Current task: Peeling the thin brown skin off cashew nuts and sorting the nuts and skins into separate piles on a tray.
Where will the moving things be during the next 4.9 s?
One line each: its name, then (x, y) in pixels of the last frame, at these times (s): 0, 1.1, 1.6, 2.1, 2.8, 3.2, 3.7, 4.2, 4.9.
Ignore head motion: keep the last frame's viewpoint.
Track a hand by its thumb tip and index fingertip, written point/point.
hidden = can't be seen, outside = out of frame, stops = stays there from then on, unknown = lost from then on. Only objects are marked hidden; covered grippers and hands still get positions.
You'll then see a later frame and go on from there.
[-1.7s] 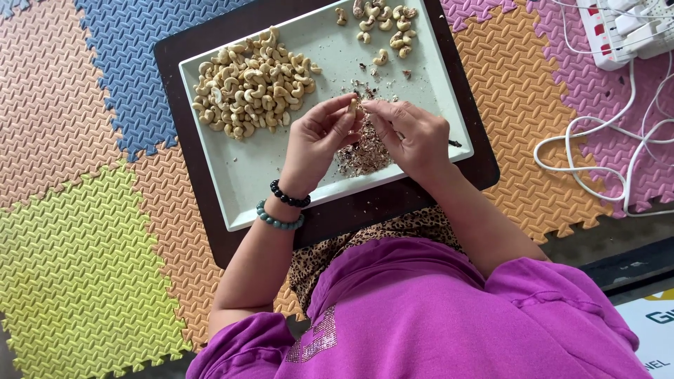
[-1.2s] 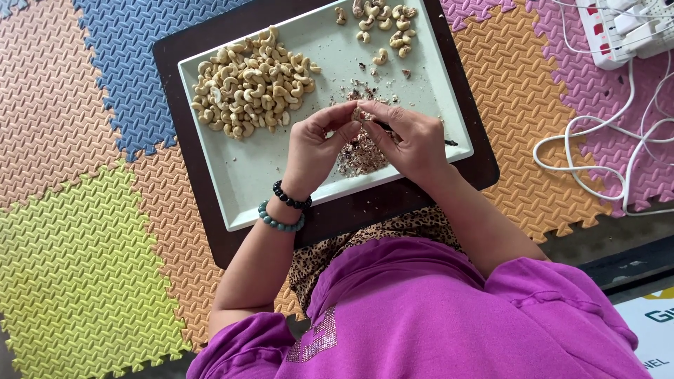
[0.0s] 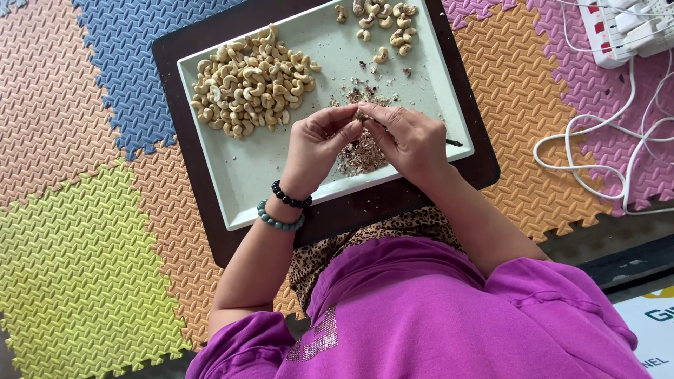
left hand: (360, 125)/(356, 108) (361, 128)/(354, 106) (363, 130)/(356, 109) (344, 110)/(346, 98) (359, 126)/(350, 97) (358, 125)/(350, 99) (359, 126)/(355, 103) stops

